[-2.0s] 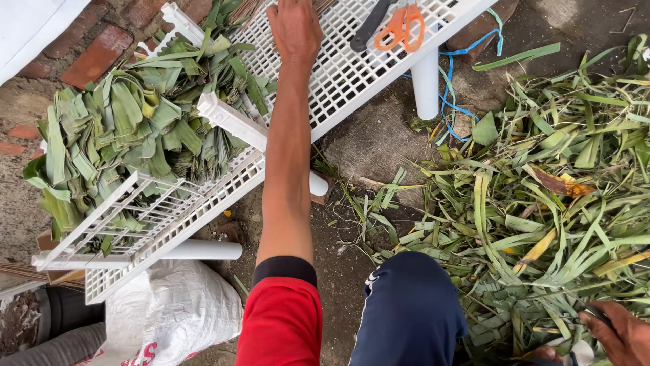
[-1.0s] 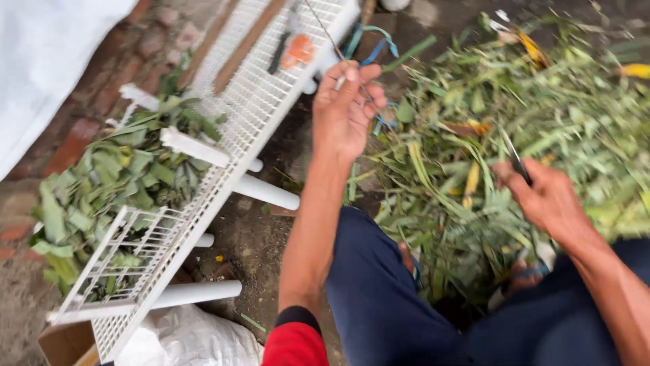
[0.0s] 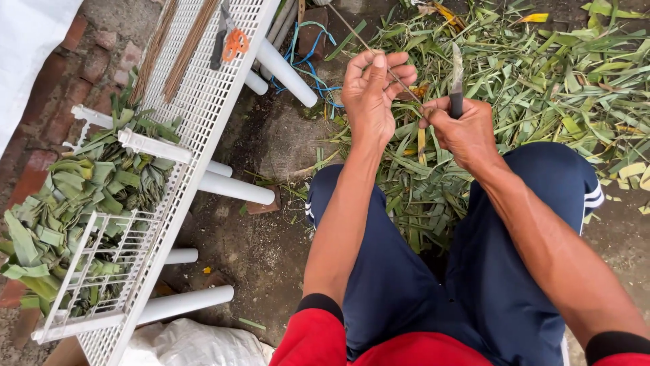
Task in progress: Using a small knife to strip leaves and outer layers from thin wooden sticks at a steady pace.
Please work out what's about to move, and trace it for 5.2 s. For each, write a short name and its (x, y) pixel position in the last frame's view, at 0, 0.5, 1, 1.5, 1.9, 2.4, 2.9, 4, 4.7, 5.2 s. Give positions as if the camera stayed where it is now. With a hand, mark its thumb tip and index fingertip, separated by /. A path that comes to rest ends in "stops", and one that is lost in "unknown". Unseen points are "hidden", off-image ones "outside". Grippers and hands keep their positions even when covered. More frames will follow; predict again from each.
small black-handled knife: (456, 86) (452, 93) (450, 81) (437, 78) (436, 78) (455, 80) (475, 79) (447, 94) (445, 100) (442, 108)
thin brown stick: (374, 55) (383, 77) (380, 77) (371, 80) (377, 81) (386, 90) (397, 86) (406, 89) (403, 93) (404, 95)
left hand: (381, 62)/(379, 54) (418, 100)/(426, 97) (423, 95)/(426, 95) (412, 88)/(415, 85) (413, 85)/(405, 96) (418, 100)/(413, 98) (418, 91)/(423, 80) (433, 104)/(434, 96) (430, 103)/(432, 99) (432, 110)/(430, 107)
right hand: (432, 114)/(425, 111) (442, 109)/(440, 112) (437, 100)/(441, 113) (435, 92)/(438, 102) (425, 95)/(425, 98) (430, 99)/(428, 99) (445, 97)/(450, 79) (451, 114)/(456, 99) (450, 117)/(455, 104) (449, 120)/(455, 106)

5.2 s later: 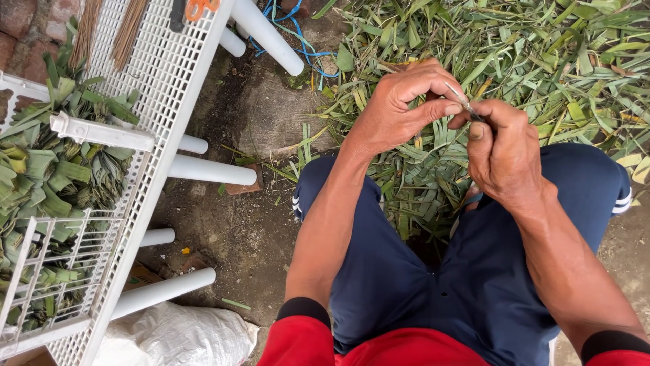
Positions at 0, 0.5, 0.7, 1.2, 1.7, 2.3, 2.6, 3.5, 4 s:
small black-handled knife: (466, 105) (471, 105) (471, 105) (467, 110) (467, 108) (486, 100) (487, 98) (466, 100) (462, 101)
right hand: (474, 120)/(483, 104) (478, 123)/(486, 105) (478, 122)/(487, 105) (470, 123)/(469, 115) (475, 123)/(476, 109) (488, 119)/(499, 107) (488, 120)/(503, 103) (471, 119)/(481, 97) (469, 119)/(481, 92)

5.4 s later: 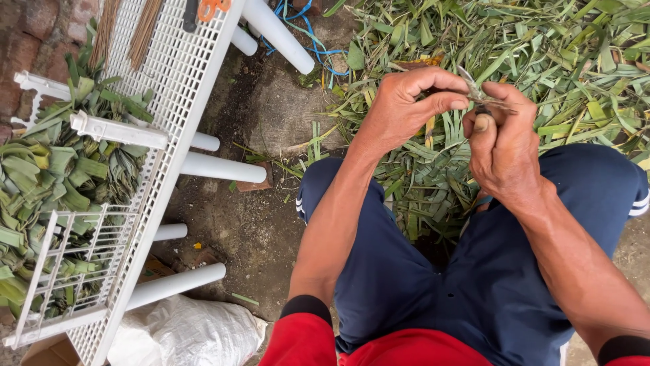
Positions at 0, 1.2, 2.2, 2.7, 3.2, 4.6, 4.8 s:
small black-handled knife: (475, 95) (467, 92) (464, 105) (481, 100) (462, 107) stops
thin brown stick: (435, 90) (431, 89) (445, 100) (460, 102) (459, 110) (496, 110) (503, 106)
left hand: (462, 104)/(465, 91) (458, 99)/(457, 96) (459, 113)/(457, 109) (450, 104)/(457, 98) (451, 116)/(453, 110) (448, 108)/(450, 100) (449, 109)/(454, 93)
right hand: (484, 117)/(497, 86) (473, 113)/(480, 86) (473, 120)/(482, 90) (491, 118)/(497, 89) (471, 123)/(476, 97) (471, 119)/(477, 92) (469, 119)/(479, 90)

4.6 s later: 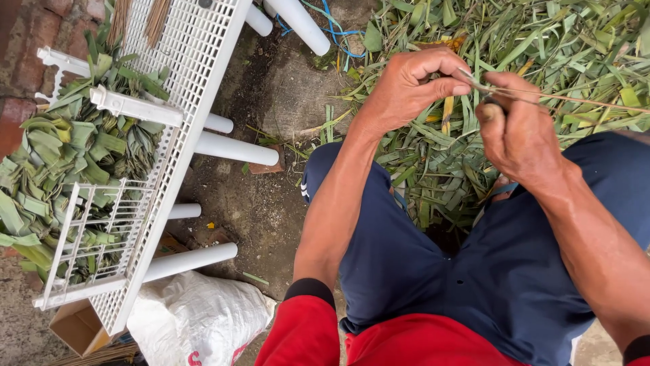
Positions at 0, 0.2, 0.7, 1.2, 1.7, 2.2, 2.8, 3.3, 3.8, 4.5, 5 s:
small black-handled knife: (481, 89) (480, 87) (475, 90) (472, 90) (469, 90) (468, 92) (482, 81) (477, 73) outside (439, 57) (432, 57)
thin brown stick: (518, 93) (526, 88) (531, 87) (541, 85) (539, 83) (528, 74) (454, 109) (449, 100) (417, 105) hidden hidden
left hand: (466, 91)/(468, 82) (467, 92)/(472, 75) (462, 92)/(463, 85) (460, 92)/(461, 81) (453, 90)/(457, 82) (451, 90)/(454, 82) (444, 74)/(465, 90) (454, 86)/(467, 96) (422, 110)/(434, 118) (261, 67)/(262, 50) (170, 78)/(159, 75)
right hand: (490, 103)/(498, 74) (488, 103)/(500, 71) (484, 105)/(496, 88) (482, 109)/(495, 86) (481, 107)/(489, 91) (478, 108)/(484, 75) (484, 89)/(509, 50) (482, 85)/(509, 41) (631, 14)/(613, 35) (435, 76)/(429, 73) (427, 76)/(421, 75)

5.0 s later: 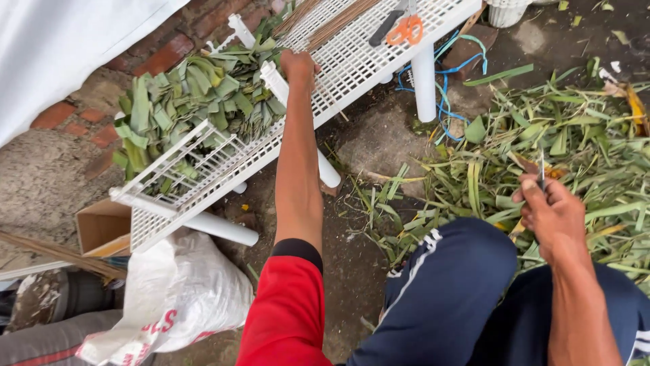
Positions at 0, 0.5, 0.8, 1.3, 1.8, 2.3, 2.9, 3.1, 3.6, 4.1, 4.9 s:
small black-handled knife: (541, 173) (523, 164) (527, 167) (533, 176) (539, 173) (537, 174) (533, 175) (535, 177) (580, 168) outside outside
thin brown stick: hidden hidden hidden hidden hidden hidden hidden hidden (471, 13) (616, 99) (546, 113)
left hand: (301, 59)/(292, 52) (307, 61)/(300, 56) (337, 43)/(319, 16) (330, 41)/(324, 42) (314, 67)/(291, 43) (318, 39)/(323, 30) (326, 42)/(326, 37) (319, 36)/(319, 35) (470, 56)/(472, 51) (608, 137)/(608, 131) (555, 130)/(557, 124)
right hand: (528, 185)/(521, 180) (512, 175)/(507, 170) (515, 182)/(510, 177) (523, 189)/(518, 185) (528, 186)/(525, 181) (524, 188)/(522, 181) (520, 186)/(517, 179) (523, 187)/(518, 180) (552, 175)/(542, 174) (604, 206)/(607, 198) (601, 226)/(605, 214)

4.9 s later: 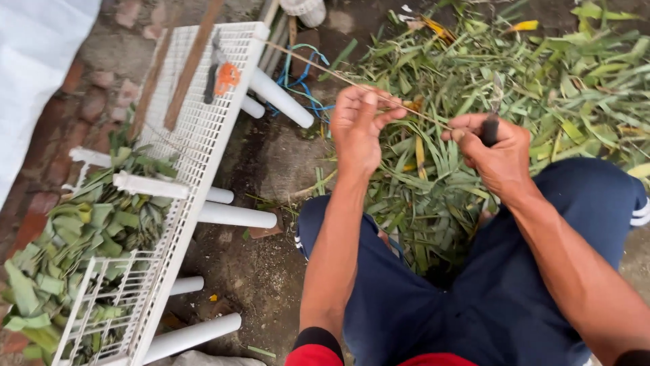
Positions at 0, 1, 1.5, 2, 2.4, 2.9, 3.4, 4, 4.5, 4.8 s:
small black-handled knife: (493, 115) (485, 116) (469, 121) (457, 106) (453, 124) (470, 116) (452, 128) (455, 130) (448, 129) (457, 127)
thin brown stick: (361, 87) (381, 110) (354, 119) (353, 112) (361, 118) (375, 124) (401, 129) (414, 128) (409, 128) hidden
left hand: (372, 96)/(371, 90) (439, 119)/(442, 119) (436, 123)/(437, 124) (427, 118)/(430, 123) (418, 123)/(419, 131) (421, 130)/(425, 125) (433, 135)/(433, 129) (440, 142)/(441, 119) (440, 129)/(439, 136) (399, 108)/(405, 106)
right hand: (458, 136)/(455, 126) (458, 125)/(458, 122) (449, 132)/(447, 129) (440, 121)/(441, 125) (436, 134)/(434, 136) (476, 123)/(463, 117) (460, 147)/(459, 136) (464, 145)/(464, 138) (455, 144)/(459, 135) (462, 141)/(466, 132)

